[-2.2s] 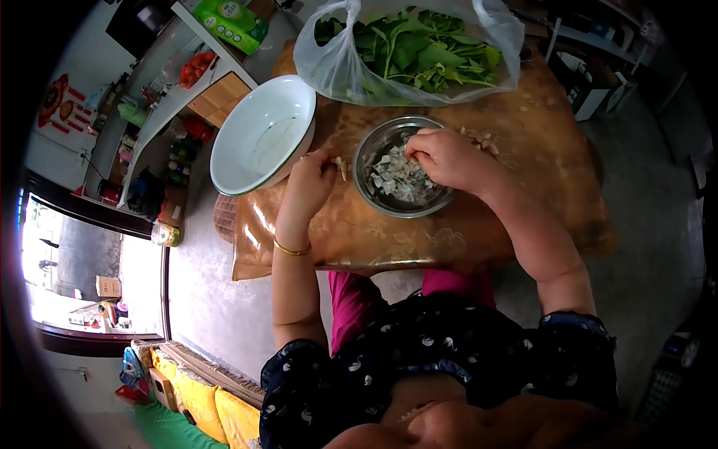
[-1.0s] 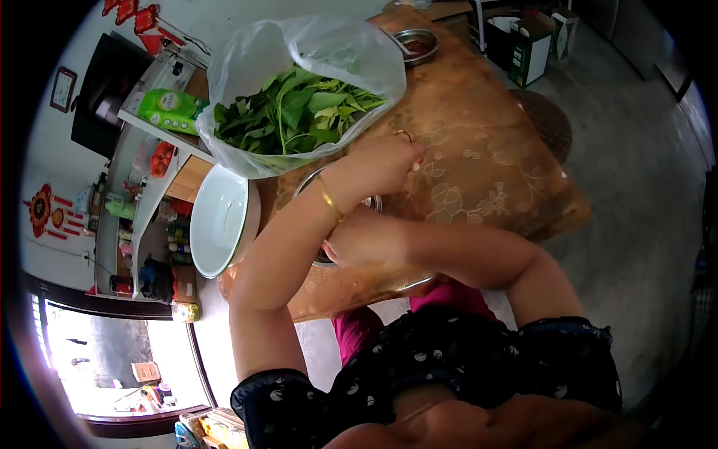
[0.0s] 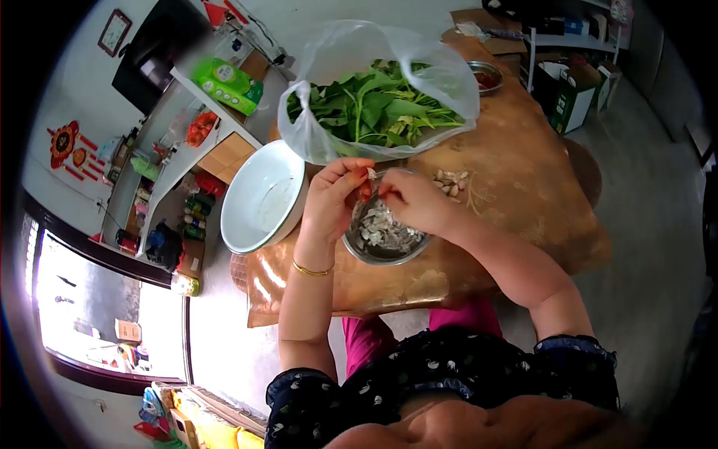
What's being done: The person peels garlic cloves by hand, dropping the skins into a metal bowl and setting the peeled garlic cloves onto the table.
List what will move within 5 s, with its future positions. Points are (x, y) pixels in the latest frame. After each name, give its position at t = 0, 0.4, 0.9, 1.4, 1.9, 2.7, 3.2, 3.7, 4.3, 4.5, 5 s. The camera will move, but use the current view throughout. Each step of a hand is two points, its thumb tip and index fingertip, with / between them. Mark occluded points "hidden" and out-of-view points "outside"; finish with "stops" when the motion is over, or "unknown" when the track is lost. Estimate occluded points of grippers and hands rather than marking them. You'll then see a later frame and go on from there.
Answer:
garlic clove: (371, 173) (380, 187) (376, 186) (378, 187) (382, 190) (378, 185) (374, 184) (366, 180) (370, 183) (376, 186) (381, 189)
left hand: (361, 171)/(367, 163) (368, 185)/(373, 178) (373, 193)/(379, 184) (376, 196)/(379, 183) (380, 201)/(382, 187) (379, 195)/(386, 186) (371, 190)/(380, 186) (362, 185)/(373, 181) (366, 190)/(375, 180) (374, 193)/(381, 188) (376, 198)/(383, 197)

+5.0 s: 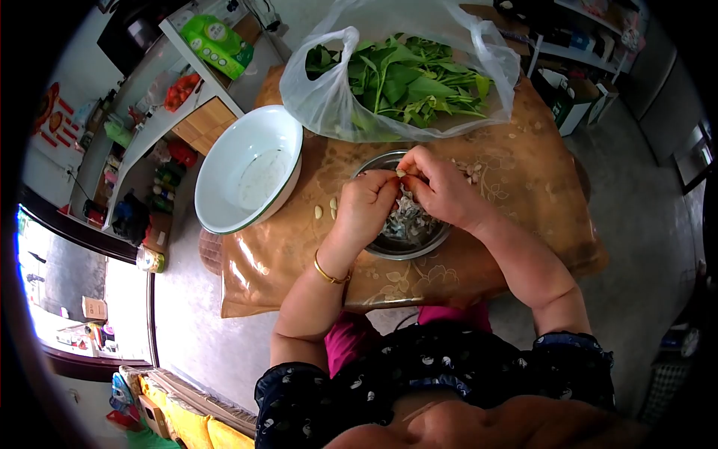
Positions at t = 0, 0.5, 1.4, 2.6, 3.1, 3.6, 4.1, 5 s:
left hand: (393, 183)/(400, 182) (393, 186)/(399, 185) (395, 186)/(402, 193) (393, 191)/(406, 197) (396, 182)/(395, 185) (389, 183)/(395, 186) stops

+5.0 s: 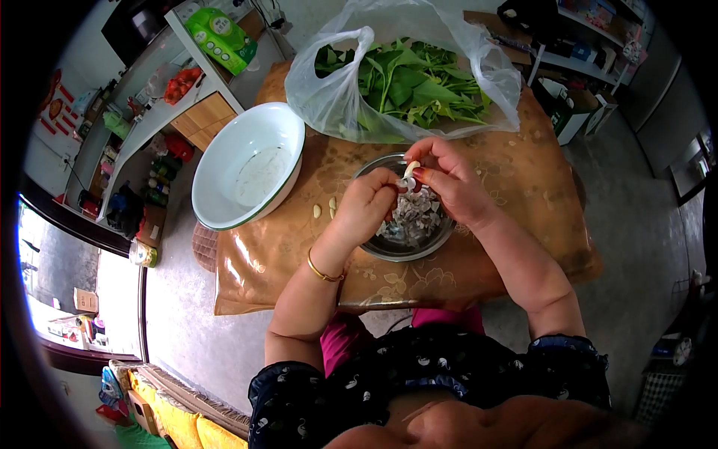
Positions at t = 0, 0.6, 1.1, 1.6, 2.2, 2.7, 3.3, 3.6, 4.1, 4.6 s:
left hand: (392, 190)/(402, 192) (397, 190)/(405, 201) (395, 190)/(406, 200) (391, 188)/(402, 196) (403, 200)/(407, 200) (398, 209)/(387, 210) (395, 206)/(388, 203) (395, 205)/(395, 197) (395, 196)/(396, 188) (396, 179)/(399, 176)
right hand: (418, 173)/(412, 160) (417, 178)/(409, 175) (412, 178)/(407, 174) (412, 177)/(404, 168) (415, 168)/(404, 173) (427, 154)/(413, 156) (426, 158)/(409, 156) (426, 158)/(409, 155) (424, 162)/(411, 157) (412, 178)/(402, 173)

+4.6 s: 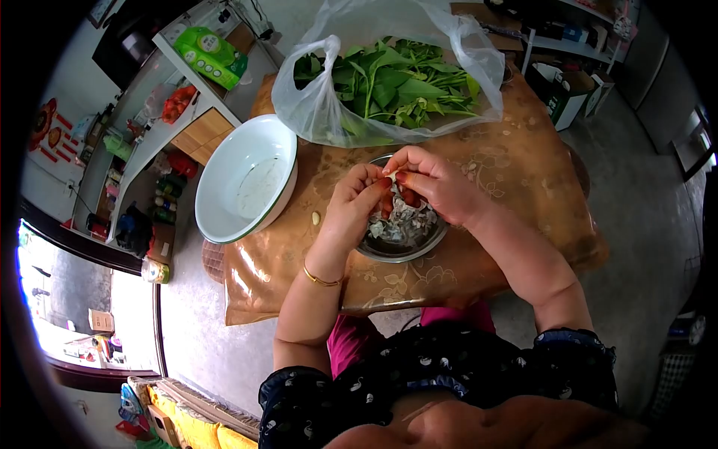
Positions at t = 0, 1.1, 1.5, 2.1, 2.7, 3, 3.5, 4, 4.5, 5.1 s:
garlic clove: (393, 175) (391, 174) (384, 170) (383, 170) (327, 184) (320, 208) hidden hidden hidden hidden
left hand: (385, 181)/(389, 177) (387, 181)/(386, 171) (374, 177)/(379, 169) (374, 174)/(383, 168) (321, 190)/(322, 185) (313, 211)/(312, 207) (401, 175)/(400, 165) (458, 191)/(461, 165) (472, 179)/(475, 172) (474, 151)/(471, 154)
right hand: (400, 179)/(389, 174) (401, 180)/(394, 171) (404, 180)/(396, 167) (404, 188)/(401, 173) (400, 195)/(399, 190) (398, 211)/(402, 208) (393, 234)/(392, 223) (388, 242)/(379, 231) (394, 244)/(380, 231) (391, 247)/(389, 226)

